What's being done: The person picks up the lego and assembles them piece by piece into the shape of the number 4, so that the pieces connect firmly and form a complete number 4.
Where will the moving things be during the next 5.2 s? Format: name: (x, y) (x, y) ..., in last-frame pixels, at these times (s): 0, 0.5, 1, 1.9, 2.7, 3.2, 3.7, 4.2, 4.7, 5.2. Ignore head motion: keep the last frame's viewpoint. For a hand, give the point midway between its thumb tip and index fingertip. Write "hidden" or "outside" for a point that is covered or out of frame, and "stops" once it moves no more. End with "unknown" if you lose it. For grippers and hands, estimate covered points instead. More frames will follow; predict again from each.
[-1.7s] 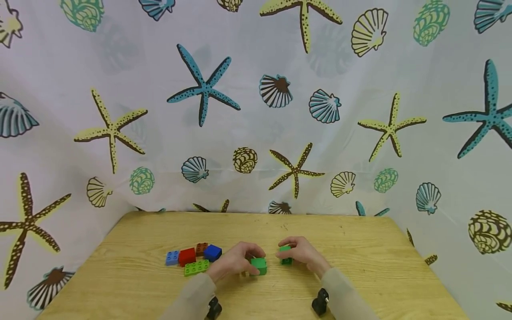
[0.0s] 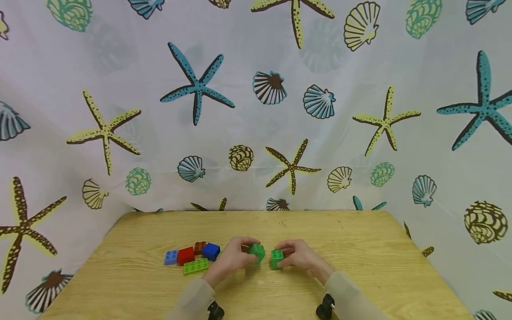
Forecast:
green square brick: (257, 253) (257, 246) (264, 246) (272, 248) stops
left hand: (247, 241) (246, 236) (254, 234) (260, 239) (261, 241) (260, 242) (260, 242) (258, 242) (254, 240) (236, 236)
right hand: (261, 247) (258, 248) (257, 247) (257, 247) (257, 247) (257, 247) (257, 247) (257, 238) stops

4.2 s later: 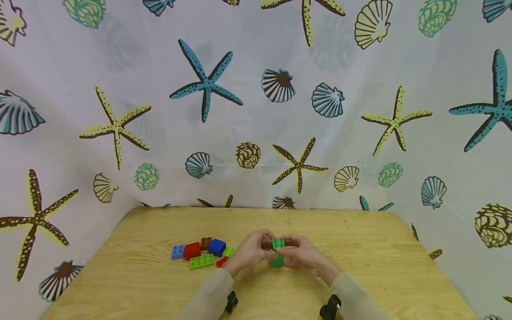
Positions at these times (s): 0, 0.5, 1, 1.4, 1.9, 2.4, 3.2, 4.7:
long lime green plate: hidden hidden (247, 252) (247, 252) (248, 251) (249, 253) (251, 244) (263, 238)
left hand: (264, 239) (260, 237) (242, 233) (237, 237) (238, 244) (241, 245) (243, 234) (257, 229)

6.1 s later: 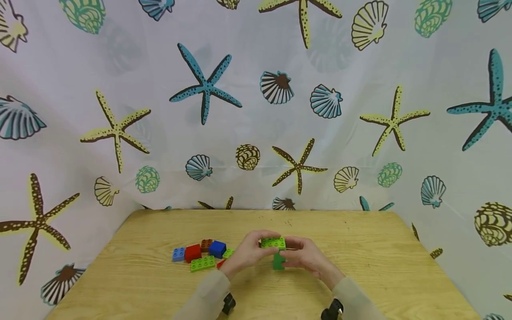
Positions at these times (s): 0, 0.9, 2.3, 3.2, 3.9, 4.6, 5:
left hand: (265, 233) (266, 234) (267, 236) (250, 230) (230, 231) (201, 246) (200, 250)

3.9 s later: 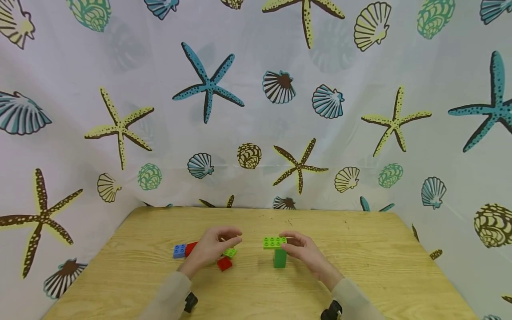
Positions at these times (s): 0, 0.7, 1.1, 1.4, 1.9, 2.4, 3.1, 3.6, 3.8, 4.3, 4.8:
long lime green plate: (203, 260) (203, 260) (207, 259) (207, 259) (207, 261) (210, 254) (219, 241) (233, 239) (236, 238) (240, 237) (247, 236)
left hand: (231, 229) (202, 243) (201, 248) (201, 250) (201, 253) (206, 246) (216, 232) (228, 229) (232, 230) (237, 230) (244, 228)

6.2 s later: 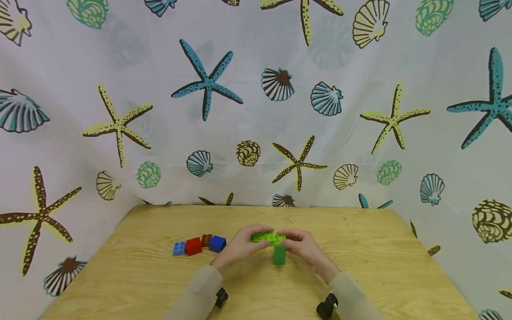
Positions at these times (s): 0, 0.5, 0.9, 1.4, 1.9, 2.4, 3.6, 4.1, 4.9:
left hand: (259, 227) (259, 227) (259, 226) (259, 227) (258, 227) (258, 227) (232, 229) (222, 242) (217, 253)

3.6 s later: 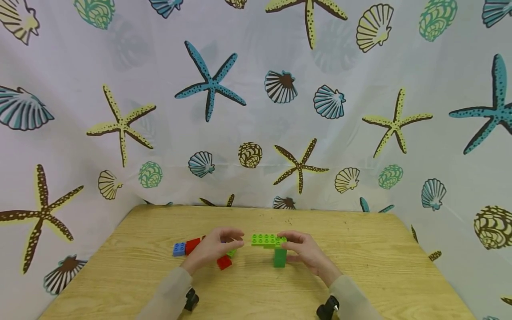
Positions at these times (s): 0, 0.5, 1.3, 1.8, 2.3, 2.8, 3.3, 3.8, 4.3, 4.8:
small flat red plate: (224, 262) (224, 262) (224, 263) (223, 266) (224, 268) (229, 260) (234, 253) (242, 247) (248, 247) (252, 246)
left hand: (233, 231) (223, 243) (217, 254) (216, 258) (216, 259) (223, 252) (229, 245) (236, 240) (241, 238) (246, 235)

